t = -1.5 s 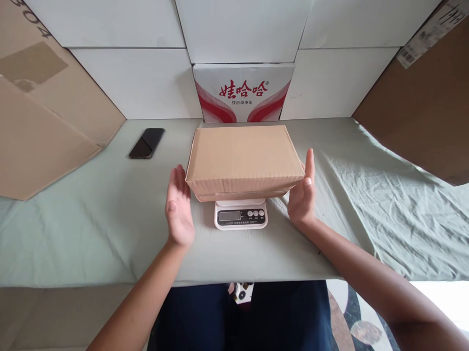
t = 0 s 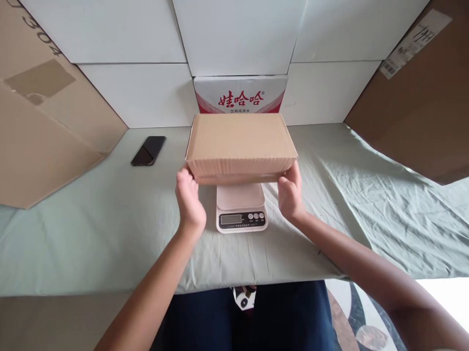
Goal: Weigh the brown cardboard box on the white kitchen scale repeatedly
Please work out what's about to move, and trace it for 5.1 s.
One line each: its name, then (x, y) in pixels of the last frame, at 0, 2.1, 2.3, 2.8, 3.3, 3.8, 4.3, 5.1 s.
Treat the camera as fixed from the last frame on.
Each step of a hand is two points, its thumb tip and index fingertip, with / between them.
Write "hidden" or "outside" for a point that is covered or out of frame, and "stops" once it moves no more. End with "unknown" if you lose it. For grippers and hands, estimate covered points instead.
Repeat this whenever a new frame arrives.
small plain brown cardboard box: (240, 149) (239, 135) (243, 130) (239, 164) (242, 169) stops
right hand: (278, 176)/(275, 156) (259, 155)/(266, 134) (264, 161)/(271, 137) (274, 199)/(278, 168) (278, 196)/(280, 168) (282, 192)/(283, 167) (283, 192)/(286, 166) (290, 189)/(287, 163)

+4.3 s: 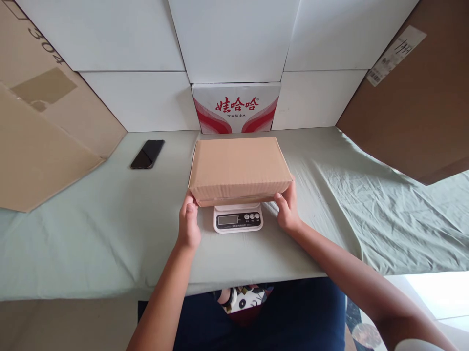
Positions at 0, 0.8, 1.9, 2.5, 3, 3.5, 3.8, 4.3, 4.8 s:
small plain brown cardboard box: (239, 172) (239, 172) (232, 141) stops
left hand: (188, 204)/(205, 185) (179, 203)/(198, 179) (192, 151)/(208, 145) (165, 149)/(181, 142) (192, 150)/(212, 147) (187, 148)/(205, 145) (191, 150)/(210, 147) (195, 151)/(211, 149) (196, 151)/(211, 149)
right hand: (276, 193)/(279, 168) (283, 190)/(280, 166) (258, 147)/(260, 138) (273, 143)/(276, 136) (261, 148)/(256, 140) (265, 147)/(259, 138) (261, 149)/(255, 141) stops

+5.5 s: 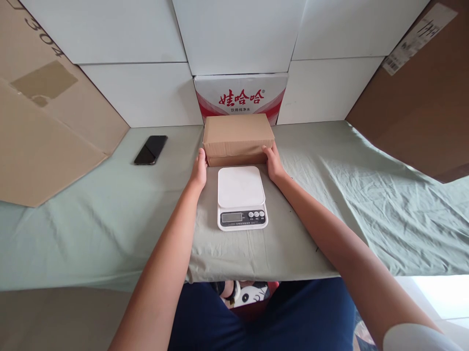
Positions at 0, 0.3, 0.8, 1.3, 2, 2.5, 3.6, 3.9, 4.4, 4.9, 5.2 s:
small plain brown cardboard box: (238, 139) (238, 139) (238, 140) (240, 131) (244, 169) stops
left hand: (199, 147)/(215, 146) (200, 147)/(215, 146) (199, 147)/(215, 146) (190, 161)/(209, 152) (189, 205)/(209, 183) (191, 205)/(210, 183) (181, 197)/(189, 170) (185, 195)/(195, 175) (181, 196)/(194, 176) (181, 197)/(195, 173) (174, 204)/(191, 171)
right hand: (263, 146)/(259, 138) (263, 145)/(260, 139) (262, 147)/(259, 138) (271, 156)/(275, 130) (279, 191)/(279, 168) (279, 189)/(281, 165) (296, 174)/(288, 160) (292, 176)/(283, 164) (290, 176)/(279, 167) (290, 175)/(278, 165) (304, 179)/(285, 162)

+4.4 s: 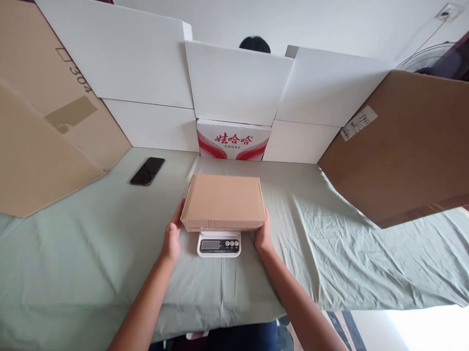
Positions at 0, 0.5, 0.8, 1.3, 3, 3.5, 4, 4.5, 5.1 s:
small plain brown cardboard box: (224, 203) (224, 203) (224, 208) (226, 178) (228, 174) (226, 200) (225, 206) stops
left hand: (169, 223)/(183, 202) (169, 224)/(184, 201) (163, 232)/(181, 202) (182, 190)/(193, 177) (197, 181)/(204, 176) (186, 243)/(195, 214) (182, 239)/(191, 214) (182, 238)/(191, 213) (174, 240)/(180, 210)
right hand: (263, 213)/(257, 202) (263, 212)/(256, 201) (270, 219)/(259, 202) (252, 199)/(252, 180) (243, 191)/(248, 176) (246, 237)/(257, 209) (246, 239)/(254, 213) (246, 238)/(254, 213) (262, 232)/(272, 211)

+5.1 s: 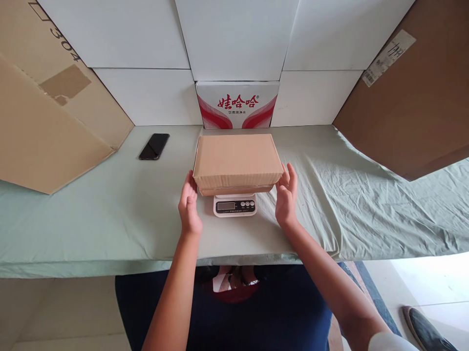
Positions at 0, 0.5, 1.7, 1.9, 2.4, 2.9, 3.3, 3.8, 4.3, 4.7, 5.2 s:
small plain brown cardboard box: (238, 165) (239, 152) (238, 140) (238, 139) (236, 149) (235, 163) (235, 164) (235, 164) (237, 163) (235, 132) (235, 140)
left hand: (190, 196)/(191, 172) (196, 179)/(203, 162) (204, 146)/(210, 142) (210, 148)/(217, 148) (196, 185)/(205, 167) (193, 195)/(203, 175) (193, 196)/(202, 174) (174, 198)/(184, 169) (189, 195)/(204, 172) (197, 144)/(207, 138) (167, 143)/(177, 136)
right hand: (278, 185)/(287, 165) (272, 168)/(272, 147) (268, 144)/(268, 135) (260, 146)/(259, 135) (264, 178)/(274, 150) (263, 186)/(270, 161) (263, 187)/(270, 162) (286, 173)/(290, 157) (269, 180)/(268, 162) (259, 144)/(261, 131) (280, 143)/(287, 137)

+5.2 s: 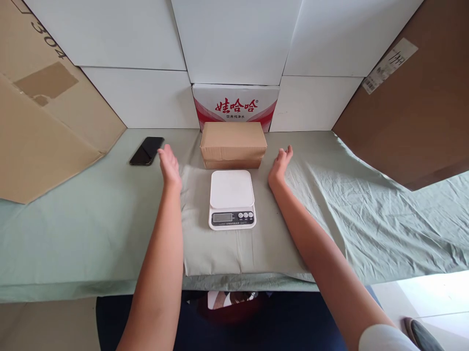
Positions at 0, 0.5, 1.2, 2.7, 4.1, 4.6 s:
small plain brown cardboard box: (233, 145) (234, 145) (232, 138) (231, 173) (231, 173) (236, 159)
left hand: (159, 148)/(171, 141) (188, 151)/(200, 145) (184, 150)/(203, 144) (167, 208)/(187, 181) (173, 209)/(189, 182) (176, 188)/(194, 165)
right hand: (280, 150)/(287, 144) (261, 151)/(256, 142) (254, 153)/(257, 135) (280, 187)/(287, 164) (275, 190)/(277, 166) (266, 180)/(273, 155)

